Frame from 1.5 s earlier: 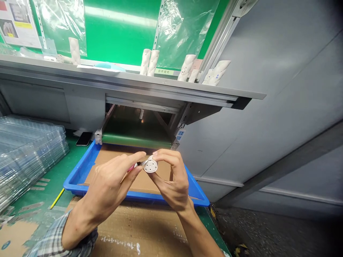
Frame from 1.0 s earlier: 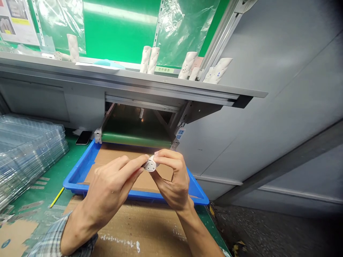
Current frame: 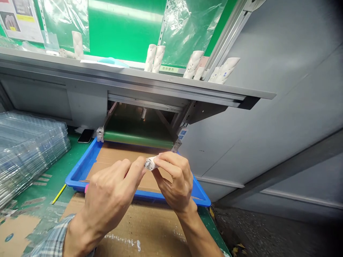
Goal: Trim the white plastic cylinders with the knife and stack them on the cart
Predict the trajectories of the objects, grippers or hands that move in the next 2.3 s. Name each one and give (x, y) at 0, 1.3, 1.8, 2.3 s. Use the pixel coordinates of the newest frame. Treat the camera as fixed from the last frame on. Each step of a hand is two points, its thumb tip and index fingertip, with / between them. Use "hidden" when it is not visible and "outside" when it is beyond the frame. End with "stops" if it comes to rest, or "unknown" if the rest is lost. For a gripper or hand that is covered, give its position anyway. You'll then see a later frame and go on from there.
pink-handled knife: (87, 188) (123, 166) (141, 163) (144, 168)
white plastic cylinder: (151, 163) (145, 174) (153, 165) (153, 165)
left hand: (142, 170)/(143, 162) (142, 162)/(137, 173) (139, 167)/(142, 160) (143, 171)/(146, 160)
right hand: (154, 161)/(153, 159) (145, 176)/(142, 165) (152, 164)/(156, 158) (152, 164)/(156, 159)

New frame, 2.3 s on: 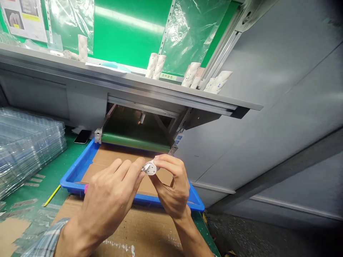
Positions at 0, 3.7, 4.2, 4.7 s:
pink-handled knife: (143, 170) hidden hidden (115, 160)
right hand: (150, 166)/(155, 162) outside (203, 190)/(201, 197) (142, 126)/(145, 122)

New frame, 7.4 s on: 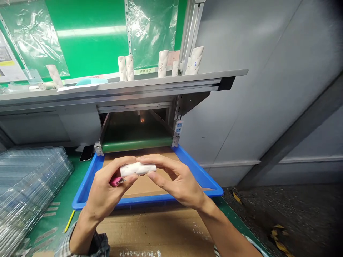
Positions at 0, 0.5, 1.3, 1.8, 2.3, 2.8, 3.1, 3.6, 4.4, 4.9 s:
pink-handled knife: (116, 181) (116, 182) (114, 180) (115, 180) (122, 183) (128, 166) (126, 175) (129, 175) stops
white plastic cylinder: (138, 170) (139, 167) (139, 167) (140, 168) (138, 171) (138, 169) (134, 176) (134, 176) (129, 175) (130, 176)
left hand: (135, 174)/(136, 162) (133, 172)/(133, 161) (133, 172)/(131, 161) (133, 173)/(133, 161) (136, 173)/(134, 163) (127, 168)/(125, 175) (142, 179)/(127, 180) (140, 179)/(127, 181) (137, 177)/(126, 183) (139, 179)/(126, 184)
right hand: (147, 173)/(139, 161) (146, 172)/(140, 155) (144, 175)/(141, 157) (144, 175)/(140, 157) (137, 177)/(135, 164) (143, 173)/(135, 163) (141, 180)/(131, 171) (142, 179)/(130, 172) (142, 179)/(129, 167) (141, 178)/(134, 164)

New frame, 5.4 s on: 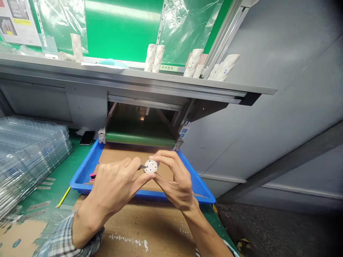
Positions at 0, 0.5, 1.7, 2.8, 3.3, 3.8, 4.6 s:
pink-handled knife: (140, 168) (143, 170) (144, 162) (146, 162) (145, 161) (129, 178) (143, 162)
white plastic cylinder: (151, 167) (154, 169) (157, 162) (153, 164) (153, 164) (148, 173) (156, 159)
left hand: (151, 171)/(133, 175) (154, 173)/(136, 178) (142, 165)/(150, 151) (142, 168)/(152, 155) (140, 164)/(150, 154) (150, 177)/(157, 162) (141, 161)/(134, 170)
right hand: (150, 167)/(151, 159) (152, 168)/(158, 163) (153, 165)/(153, 148) (152, 168)/(155, 156) (152, 169)/(153, 156) (150, 176)/(166, 152) (150, 165)/(152, 152)

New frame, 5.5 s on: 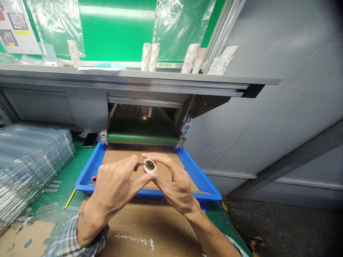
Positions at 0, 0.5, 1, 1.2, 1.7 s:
pink-handled knife: (138, 165) (140, 167) (134, 165) (136, 177) (130, 185)
white plastic cylinder: (150, 166) (151, 166) (155, 160) (155, 161) (149, 172)
left hand: (153, 170)/(134, 173) (153, 171)/(133, 175) (150, 171)/(138, 163) (151, 175)/(152, 155) (152, 178)/(151, 164)
right hand: (148, 170)/(146, 157) (149, 169)/(148, 158) (154, 162)/(159, 149) (164, 154)/(156, 146) (159, 152)/(147, 152)

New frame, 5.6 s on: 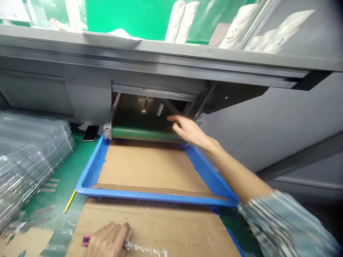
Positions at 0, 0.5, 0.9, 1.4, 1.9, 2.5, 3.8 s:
pink-handled knife: (107, 243) (118, 231) (131, 216) (156, 188) (158, 183) (155, 186) (155, 188)
white plastic cylinder: (160, 109) (144, 110) (169, 164) (210, 173) (196, 173) (194, 173) (195, 177)
left hand: (121, 230)/(128, 234) (142, 202)/(138, 199) unknown
right hand: (173, 125)/(166, 121) (144, 114)/(144, 114) (169, 170)/(163, 159) (233, 193)/(204, 166) (199, 186)/(194, 164) (217, 181)/(190, 161) (218, 187)/(192, 167)

